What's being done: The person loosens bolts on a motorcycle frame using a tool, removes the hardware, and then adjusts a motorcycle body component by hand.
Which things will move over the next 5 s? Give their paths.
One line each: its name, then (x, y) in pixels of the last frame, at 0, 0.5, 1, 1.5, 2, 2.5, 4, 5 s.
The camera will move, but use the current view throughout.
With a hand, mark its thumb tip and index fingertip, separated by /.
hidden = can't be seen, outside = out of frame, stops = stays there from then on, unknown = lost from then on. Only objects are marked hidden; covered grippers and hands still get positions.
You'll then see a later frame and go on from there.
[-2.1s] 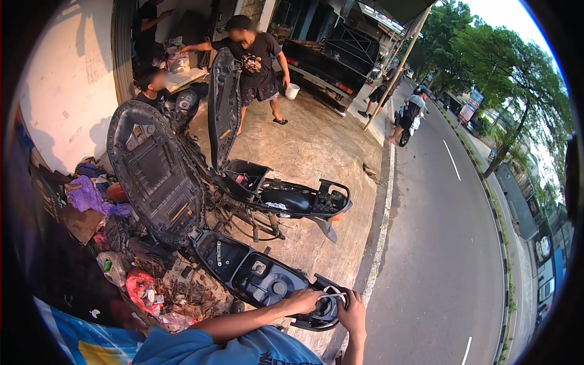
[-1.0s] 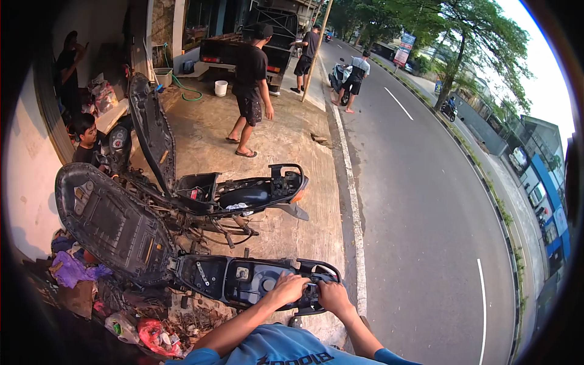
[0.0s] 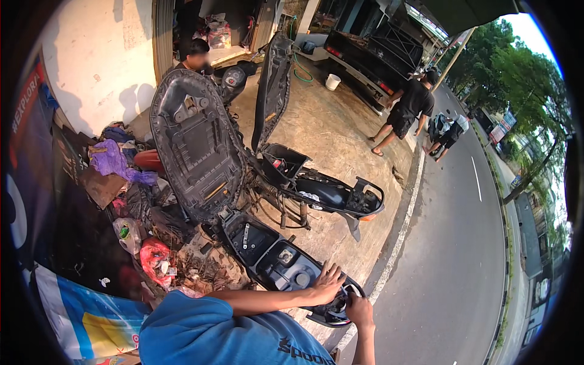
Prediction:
left hand: (338, 290)/(343, 277) (333, 297)/(327, 296) (331, 291)/(332, 274) (332, 291)/(328, 290) (336, 293)/(336, 291) (325, 289)/(328, 285) (341, 295)/(334, 284) (328, 289)/(326, 270)
right hand: (349, 299)/(350, 299) (329, 306)/(328, 306) (333, 302)/(335, 305) (356, 296)/(361, 289) (331, 301)/(336, 296) (328, 301)/(331, 297) (336, 303)/(335, 302) (341, 293)/(345, 296)

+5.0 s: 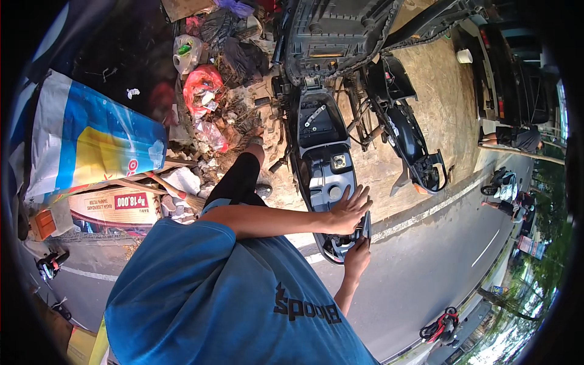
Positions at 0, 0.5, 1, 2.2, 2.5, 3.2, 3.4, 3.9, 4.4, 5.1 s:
metal T-handle socket wrench: (367, 226) (362, 229) (345, 216) (346, 205) (342, 213) (351, 241) (346, 234) (352, 214) (354, 239) (359, 218)
left hand: (357, 223)/(368, 204) (349, 235)/(343, 233) (332, 216)/(334, 216) (337, 208)/(334, 207) (333, 214)/(338, 215) (347, 233)/(346, 240) (347, 229)/(360, 233) (343, 221)/(340, 220) (345, 232)/(353, 234) (348, 225)/(344, 220)
right hand: (363, 236)/(361, 239) (351, 225)/(344, 221) (347, 218)/(355, 211) (333, 206)/(329, 206) (328, 205)/(323, 202) (346, 246)/(341, 250) (342, 239)/(337, 240) (341, 223)/(335, 217) (352, 245)/(350, 248) (341, 252)/(341, 247)

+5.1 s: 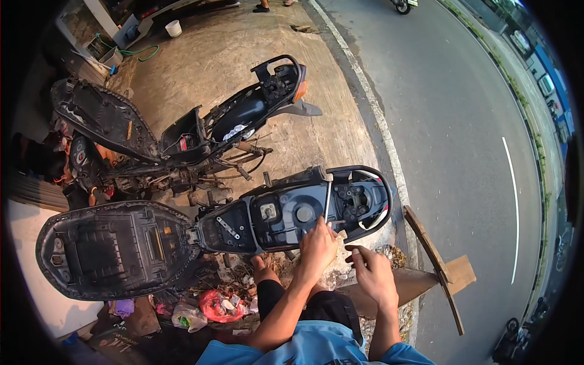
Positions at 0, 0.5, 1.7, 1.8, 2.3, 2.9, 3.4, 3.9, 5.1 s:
metal T-handle socket wrench: (327, 208) (342, 233) (322, 220) (327, 222) (322, 216) (327, 212) (328, 204) (352, 221) (339, 240)
left hand: (333, 226)/(329, 227) (337, 237)/(333, 233) (312, 219)/(313, 230) (319, 221)/(318, 230) (325, 219)/(319, 218) (329, 220)/(326, 218) (329, 225)/(327, 219) (350, 247)/(340, 231) (274, 266)/(278, 263)
right hand: (360, 249)/(356, 243) (356, 234)/(362, 228) (307, 248)/(306, 240) (312, 250)/(312, 240) (314, 207)/(316, 198) (323, 204)/(337, 200) (327, 197)/(338, 201) (345, 216)/(354, 204) (355, 245)/(350, 245)

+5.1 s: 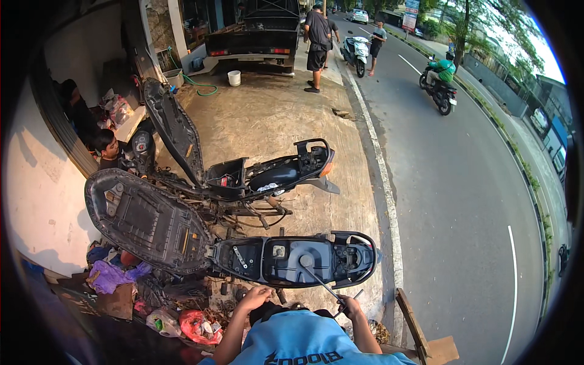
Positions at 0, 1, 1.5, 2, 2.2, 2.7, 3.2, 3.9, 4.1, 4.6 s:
metal T-handle socket wrench: (328, 289) (332, 288) (335, 293) (364, 301) (355, 307) (342, 309) (323, 306) (301, 306) (308, 309) (319, 317)
left hand: (271, 290)/(274, 291) (230, 306)/(233, 308) (172, 290)/(167, 283) (128, 260)/(128, 259) (114, 246)/(111, 241) (72, 192)/(76, 184) (140, 245)/(137, 240) (177, 228)/(171, 216) (200, 241)/(196, 228) (159, 226)/(149, 215)
right hand: (342, 295)/(337, 296) (345, 303)/(344, 309) (345, 306)/(341, 314) (367, 318)/(359, 326) (357, 324)/(349, 331) (339, 332)/(332, 337) (323, 325)/(317, 329) (299, 326)/(289, 329) (303, 326)/(294, 330) (311, 334)/(305, 339)

